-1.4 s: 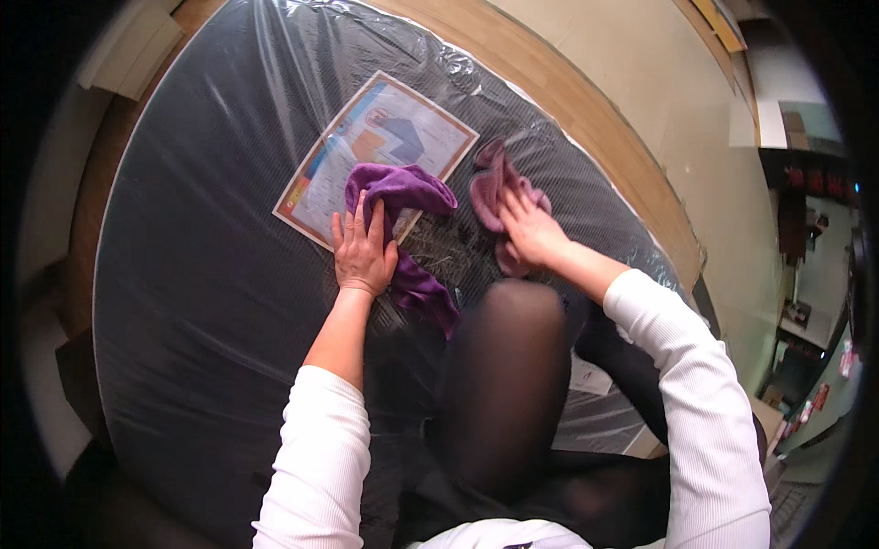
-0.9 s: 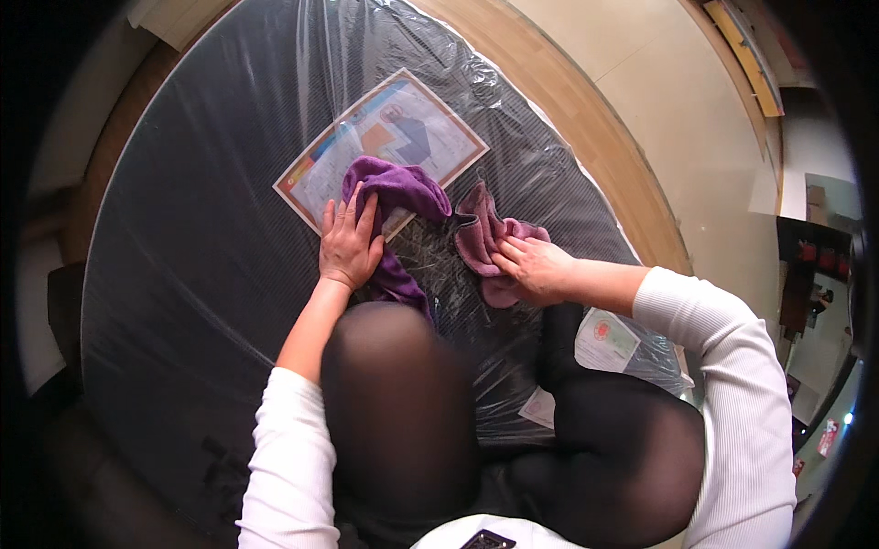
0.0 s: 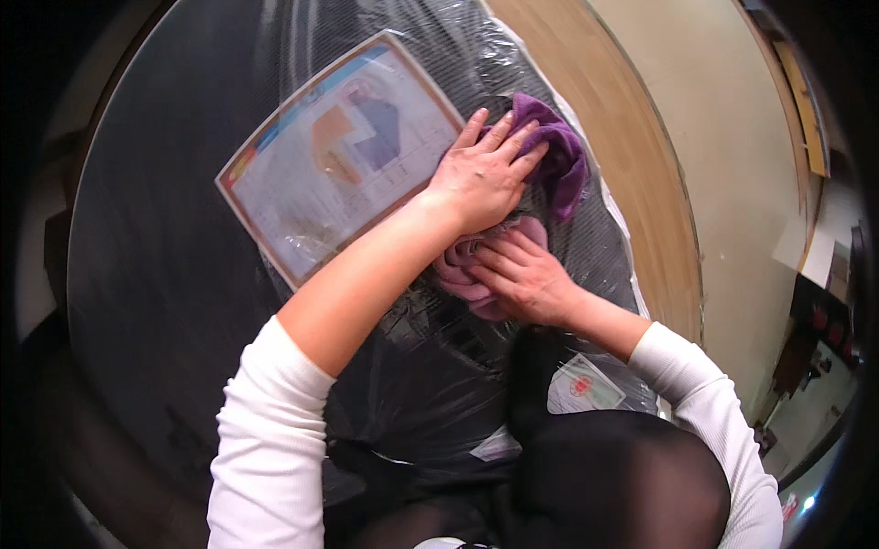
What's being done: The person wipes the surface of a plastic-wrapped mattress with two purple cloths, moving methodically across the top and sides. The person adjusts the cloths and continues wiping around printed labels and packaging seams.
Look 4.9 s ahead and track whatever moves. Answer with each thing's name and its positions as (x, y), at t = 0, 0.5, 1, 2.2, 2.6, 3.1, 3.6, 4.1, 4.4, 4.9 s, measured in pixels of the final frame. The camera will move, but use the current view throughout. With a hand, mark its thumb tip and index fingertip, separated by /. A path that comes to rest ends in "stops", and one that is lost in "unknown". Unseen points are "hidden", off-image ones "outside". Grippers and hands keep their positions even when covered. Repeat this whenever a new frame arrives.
dark purple cloth: (547, 148) (318, 270) (340, 316) (335, 229) (230, 234) (343, 298) (240, 306) (332, 317) (296, 313) (241, 210)
light pinkish-purple cloth: (483, 264) (463, 234) (418, 284) (406, 290) (411, 316) (416, 346) (418, 248) (418, 245) (422, 244) (416, 249)
left hand: (520, 179)/(544, 140) (288, 338)/(300, 295) (315, 347)/(330, 321) (318, 285)/(322, 237) (211, 281)/(194, 241) (345, 355)/(356, 320) (214, 337)/(196, 307) (332, 380)/(327, 336) (280, 361)/(266, 321) (245, 222)/(213, 207)
right hand: (495, 292)/(467, 260) (501, 265)/(468, 231) (455, 327)/(414, 306) (449, 332)/(411, 309) unknown

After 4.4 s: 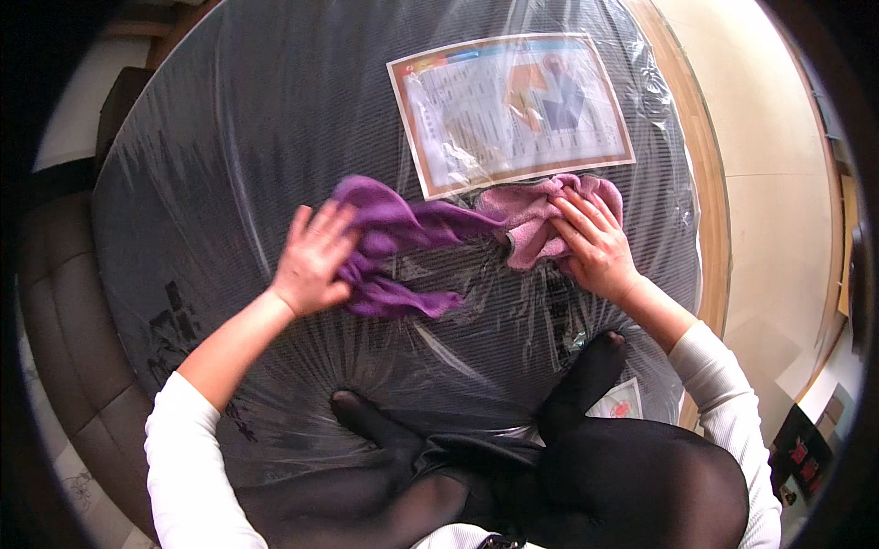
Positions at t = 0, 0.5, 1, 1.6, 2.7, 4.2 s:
dark purple cloth: (385, 236) (377, 114) (559, 82) (557, 72) (356, 71) (421, 120)
light pinkish-purple cloth: (547, 217) (542, 219) (535, 218) (631, 156) (606, 191) (485, 288)
left hand: (341, 279)/(349, 231) (376, 126)/(348, 98) (555, 120)/(549, 80) (554, 115)/(552, 74) (337, 64)/(330, 40) (432, 145)/(410, 101)
right hand: (573, 254)/(555, 216) (567, 253)/(552, 216) (558, 257)/(548, 220) (641, 197)/(645, 169) (610, 235)/(604, 206) (509, 333)/(481, 313)

